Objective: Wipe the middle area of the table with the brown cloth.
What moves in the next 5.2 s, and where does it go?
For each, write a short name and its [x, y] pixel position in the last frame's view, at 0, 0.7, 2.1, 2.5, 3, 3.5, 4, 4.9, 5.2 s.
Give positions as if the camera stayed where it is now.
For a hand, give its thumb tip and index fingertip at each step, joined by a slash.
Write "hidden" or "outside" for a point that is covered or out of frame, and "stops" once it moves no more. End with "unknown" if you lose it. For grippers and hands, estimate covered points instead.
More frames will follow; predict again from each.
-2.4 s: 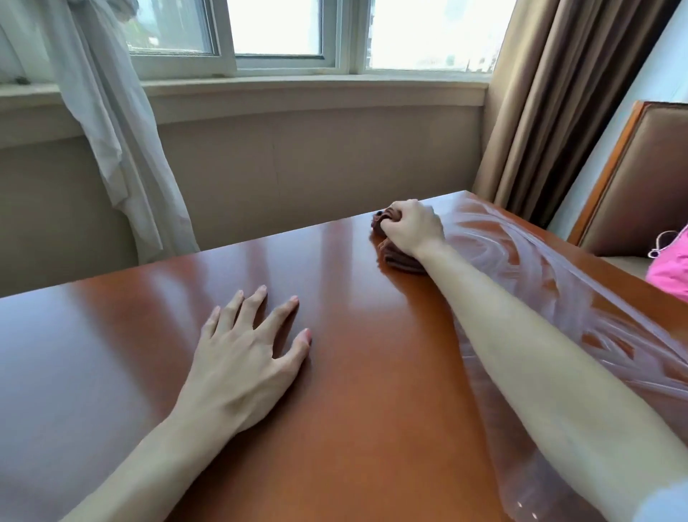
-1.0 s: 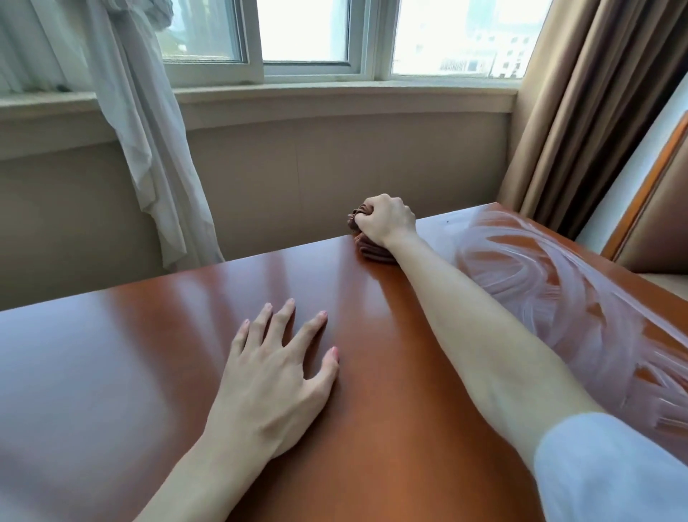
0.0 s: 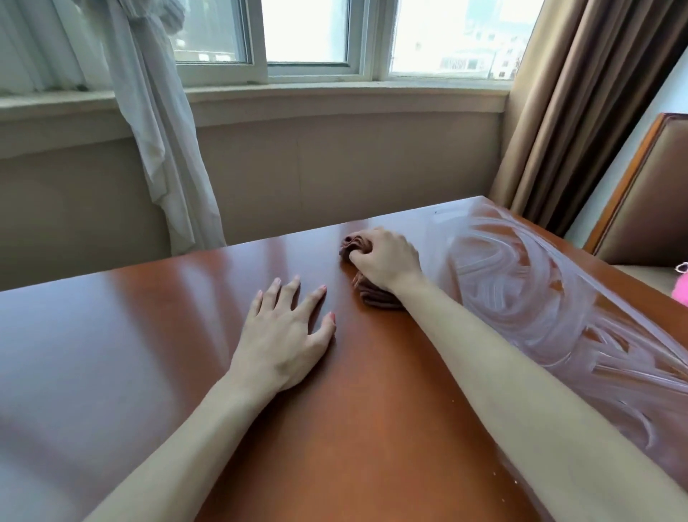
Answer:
brown cloth: [367, 272] [382, 370] outside outside outside outside outside [422, 292] [419, 231]
left hand: [329, 315]/[322, 282] [324, 317]/[318, 293] outside outside outside outside outside [365, 301]/[355, 275] [363, 278]/[350, 251]
right hand: [354, 252]/[352, 248] [371, 341]/[359, 325] outside outside outside/[447, 478] outside/[434, 482] outside/[420, 448] [423, 270]/[421, 268] [417, 214]/[417, 215]

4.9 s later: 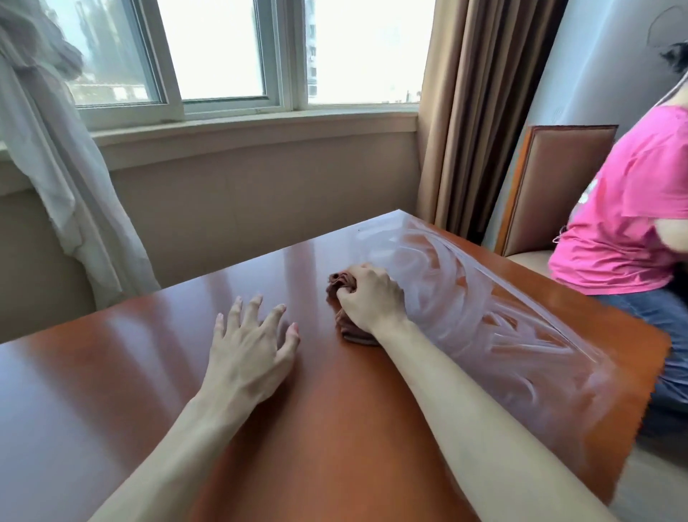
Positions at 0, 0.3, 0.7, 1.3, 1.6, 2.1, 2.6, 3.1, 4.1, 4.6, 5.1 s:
brown cloth: [348, 308] [344, 250] [341, 257] [353, 320] [356, 243] [351, 265] [349, 363] [342, 240] [355, 280] [357, 250] [369, 380]
left hand: [292, 326]/[282, 303] [289, 304]/[278, 280] [290, 303]/[278, 282] [289, 309]/[278, 288] [293, 305]/[279, 283] [294, 304]/[278, 285] [292, 309]/[278, 289] [289, 303]/[280, 284] [288, 308]/[281, 290] [289, 304]/[279, 284] [288, 309]/[277, 293]
right hand: [345, 288]/[344, 285] [340, 235]/[340, 236] [340, 243]/[339, 243] [345, 298]/[346, 294] [354, 229]/[356, 229] [352, 251]/[348, 251] [335, 342]/[316, 325] [338, 230]/[330, 227] [354, 261]/[358, 267] [358, 236]/[357, 242] [358, 347]/[344, 336]

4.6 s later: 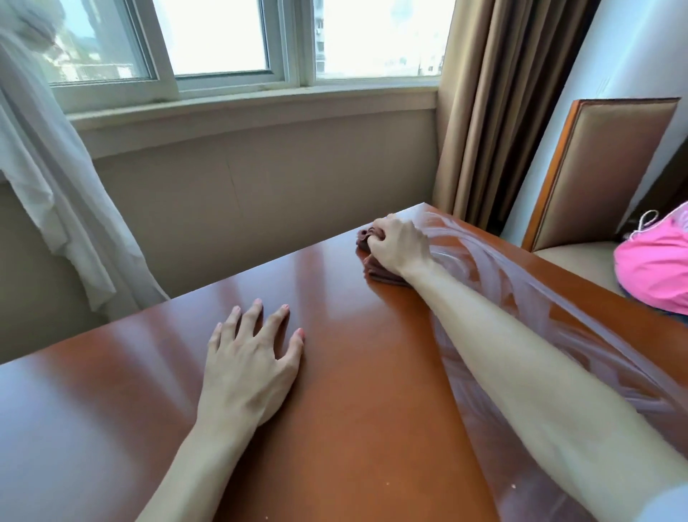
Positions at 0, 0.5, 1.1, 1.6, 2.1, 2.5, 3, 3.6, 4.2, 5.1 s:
brown cloth: [377, 255] [405, 454] [375, 232] [392, 398] [393, 334] [371, 232] [389, 377] [375, 293] [379, 348] [206, 370]
left hand: [296, 333]/[284, 304] [295, 339]/[282, 314] [299, 334]/[286, 301] [292, 341]/[286, 315] [313, 356]/[300, 318] [312, 352]/[304, 307] [313, 354]/[301, 319] [312, 355]/[301, 318] [310, 354]/[298, 324] outside/[123, 464]
right hand: [380, 239]/[378, 246] [389, 408]/[369, 389] [377, 216]/[374, 217] [387, 369]/[383, 369] [394, 305]/[397, 310] [366, 220]/[369, 223] [378, 357]/[372, 347] [371, 273]/[376, 278] [376, 325]/[374, 325] [183, 333]/[196, 330]

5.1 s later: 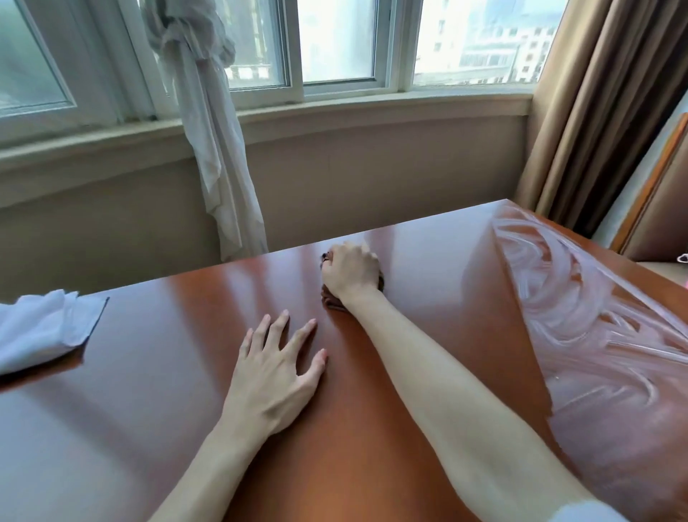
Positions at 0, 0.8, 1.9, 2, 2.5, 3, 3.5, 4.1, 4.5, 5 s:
brown cloth: [342, 286] [492, 441] [555, 455] [544, 491] [540, 431] [543, 488] [566, 464] [535, 440] [511, 284] [528, 368]
left hand: [322, 352]/[312, 315] [432, 403]/[419, 347] [462, 431]/[444, 375] [463, 431]/[445, 375] [460, 431]/[445, 376] [460, 432]/[445, 377] [458, 430]/[443, 375] [462, 384]/[452, 343] [457, 314]/[443, 285] [455, 315]/[442, 288]
right hand: [333, 258]/[337, 261] [491, 407]/[479, 387] [553, 419]/[534, 398] [531, 456]/[507, 426] [537, 400]/[521, 381] [541, 458]/[513, 430] [563, 427]/[536, 391] [527, 410]/[509, 374] [511, 268]/[513, 274] [523, 349]/[509, 324]

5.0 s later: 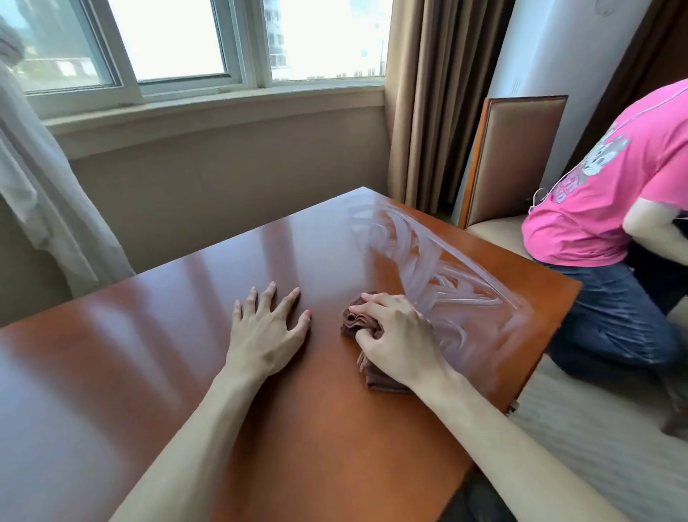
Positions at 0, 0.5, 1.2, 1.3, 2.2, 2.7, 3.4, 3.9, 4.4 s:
brown cloth: [371, 346] [362, 286] [361, 289] [360, 313] [341, 207] [343, 325] [314, 220] [335, 233] [354, 301]
left hand: [307, 312]/[296, 287] [306, 314]/[296, 288] [307, 313]/[297, 288] [306, 313]/[297, 290] [310, 266]/[298, 246] [309, 271]/[297, 255] [308, 267]/[298, 246] [308, 268]/[298, 249] [307, 270]/[297, 252]
right hand: [364, 330]/[352, 309] [358, 269]/[358, 271] [356, 273]/[353, 271] [354, 297]/[348, 289] [339, 198]/[338, 202] [335, 310]/[322, 295] [309, 210]/[305, 209] [339, 220]/[339, 224] [347, 279]/[344, 279]

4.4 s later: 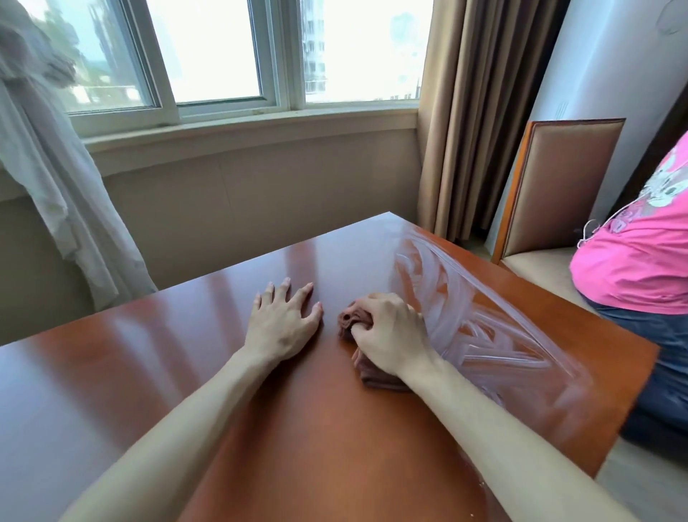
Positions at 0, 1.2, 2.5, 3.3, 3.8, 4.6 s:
brown cloth: [367, 348] [371, 342] [372, 331] [385, 236] [384, 330] [396, 250]
left hand: [317, 305]/[309, 283] [320, 305]/[310, 286] [331, 281]/[321, 265] stops
right hand: [360, 321]/[358, 320] [365, 323]/[362, 322] [365, 306]/[355, 297] [388, 224]/[388, 228] [382, 304]/[375, 298] [403, 236]/[400, 241]

